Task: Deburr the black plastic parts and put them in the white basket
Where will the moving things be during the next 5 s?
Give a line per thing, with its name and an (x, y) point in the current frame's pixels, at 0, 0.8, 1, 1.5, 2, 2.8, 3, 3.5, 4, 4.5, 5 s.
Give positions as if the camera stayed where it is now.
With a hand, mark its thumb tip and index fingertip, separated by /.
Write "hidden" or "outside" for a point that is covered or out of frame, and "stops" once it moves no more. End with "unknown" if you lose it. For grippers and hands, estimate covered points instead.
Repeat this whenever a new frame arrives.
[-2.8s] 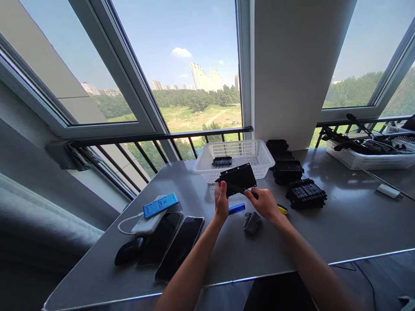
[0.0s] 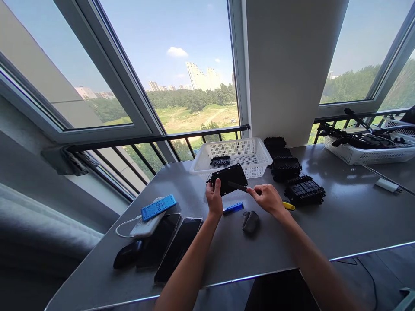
black plastic plate: hidden (225, 182) (227, 184) (235, 186) (238, 179) (241, 178) (234, 182) (234, 188) stops
file with yellow and black handle: (259, 194) (261, 192) (261, 192) (260, 187) (262, 188) (260, 191) (257, 191) (256, 191) (264, 186) (258, 192) (262, 192)
right hand: (247, 190)/(251, 198) (249, 188)/(253, 197) (250, 187)/(254, 196) (248, 187)/(255, 193) (250, 185)/(252, 185) (247, 191)/(244, 181) (250, 195)/(241, 187) (250, 196)/(242, 191) (254, 187)/(251, 186) (247, 190)/(255, 195) (249, 191)/(259, 197)

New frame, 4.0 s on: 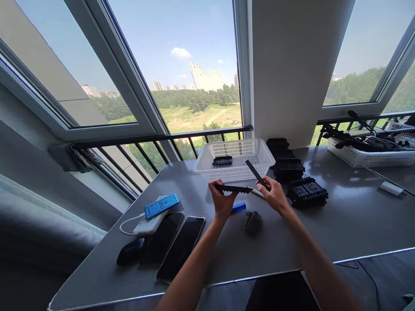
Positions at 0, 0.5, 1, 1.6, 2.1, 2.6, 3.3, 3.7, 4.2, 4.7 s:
black plastic plate: (233, 188) (232, 188) (233, 188) (232, 189) (229, 188) (240, 193) (241, 192) (244, 178) (238, 184) (235, 183)
file with yellow and black handle: (267, 187) (261, 192) (265, 193) (262, 193) (264, 191) (262, 190) (266, 195) (273, 191) (269, 189) (267, 194)
left hand: (239, 189)/(220, 186) (238, 190)/(221, 187) (236, 191)/(220, 187) (236, 190)/(221, 187) (235, 189)/(217, 185) (243, 194)/(229, 189) (244, 195)/(230, 192) (241, 188)/(226, 171) (239, 186)/(226, 179) (236, 188)/(227, 181)
right hand: (257, 187)/(254, 187) (250, 190)/(258, 196) (252, 192)/(261, 197) (251, 192)/(260, 198) (253, 188)/(261, 194) (248, 191)/(257, 193) (251, 189)/(254, 184) (257, 183)/(259, 180) (259, 179)/(257, 182) (258, 185)/(265, 196)

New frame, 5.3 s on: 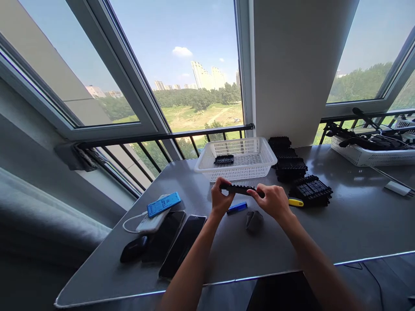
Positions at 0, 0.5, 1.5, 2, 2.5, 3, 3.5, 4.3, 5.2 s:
black plastic plate: (237, 187) (236, 188) (231, 185) (229, 184) (238, 188) (243, 180) (232, 184) (227, 186) (229, 187)
file with yellow and black handle: (265, 195) (265, 194) (266, 192) (268, 191) (262, 192) (268, 188) (260, 187) (266, 204) (266, 206)
left hand: (233, 190)/(229, 187) (231, 190)/(227, 186) (225, 189)/(221, 185) (224, 189)/(220, 184) (232, 191)/(231, 186) (232, 183)/(230, 175) (218, 180)/(231, 174) stops
right hand: (249, 192)/(259, 196) (250, 191)/(260, 196) (254, 189)/(263, 196) (254, 188)/(263, 195) (248, 192)/(250, 194) (251, 188)/(255, 190) (253, 187)/(253, 184) (253, 200)/(251, 198) (255, 196)/(252, 197)

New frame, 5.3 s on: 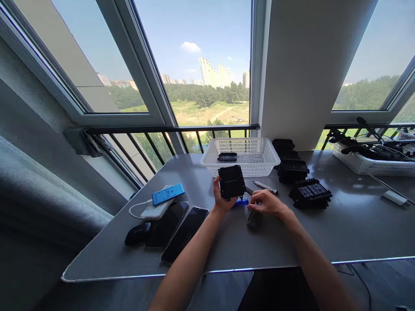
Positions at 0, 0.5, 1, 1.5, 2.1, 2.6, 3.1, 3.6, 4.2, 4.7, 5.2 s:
black plastic plate: (231, 182) (231, 182) (232, 181) (245, 189) (244, 189) (245, 189) (238, 185) (241, 187) (236, 184) (245, 190) (245, 190)
gray abrasive pad: (254, 218) (255, 208) (265, 192) (267, 183) (263, 184) (270, 183) (265, 188) (259, 193) (259, 197) (265, 187) (268, 183)
left hand: (220, 175)/(233, 170) (219, 175)/(233, 170) (220, 175)/(234, 169) (236, 179)/(252, 182) (234, 177)/(250, 178) (235, 176)/(252, 179) (227, 174)/(246, 175) (231, 175)/(248, 177) (224, 173)/(241, 172) (235, 177)/(251, 179) (236, 178)/(252, 181)
right hand: (249, 207)/(250, 209) (250, 216)/(252, 214) (264, 184)/(263, 188) (262, 179)/(260, 178) (258, 183)/(254, 179) (266, 180)/(262, 178) (260, 188)/(258, 189) (254, 194)/(252, 194) (254, 198)/(251, 199) (258, 186)/(255, 186) (262, 181)/(260, 180)

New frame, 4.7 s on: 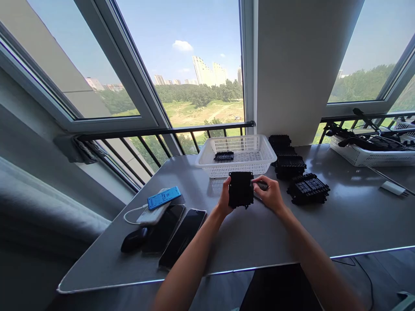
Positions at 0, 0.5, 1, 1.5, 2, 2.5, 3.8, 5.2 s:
black plastic plate: (241, 189) (241, 190) (233, 185) (233, 185) (245, 192) (246, 192) (240, 187) (239, 150)
gray abrasive pad: (261, 185) (263, 181) (255, 193) (254, 195) (260, 184) (257, 186) (252, 197) (249, 135)
left hand: (230, 177)/(247, 178) (231, 178)/(248, 180) (222, 174)/(239, 173) (222, 174)/(240, 174) (239, 180)/(252, 182) (242, 181)/(251, 183) (230, 176)/(245, 178) (224, 136)/(244, 137)
right hand: (254, 185)/(250, 185) (257, 180)/(255, 178) (249, 196)/(247, 197) (248, 198)/(246, 199) (255, 182)/(252, 180) (252, 184)/(251, 182) (248, 199)/(244, 201) (247, 136)/(244, 128)

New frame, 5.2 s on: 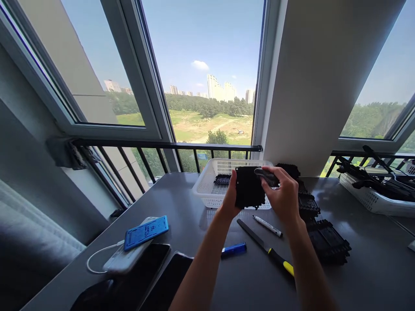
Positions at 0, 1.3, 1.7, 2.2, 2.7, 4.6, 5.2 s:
gray abrasive pad: (267, 177) (255, 190) (259, 192) (251, 197) (255, 196) hidden hidden
left hand: (234, 170)/(256, 172) (236, 168)/(254, 171) (237, 167)/(256, 170) (231, 165)/(250, 169) (235, 166)/(253, 168) (236, 164)/(255, 166) (234, 163)/(252, 165)
right hand: (263, 178)/(260, 168) (255, 192)/(244, 185) (260, 194)/(249, 187) (253, 199)/(243, 196) (256, 201)/(247, 198) unknown

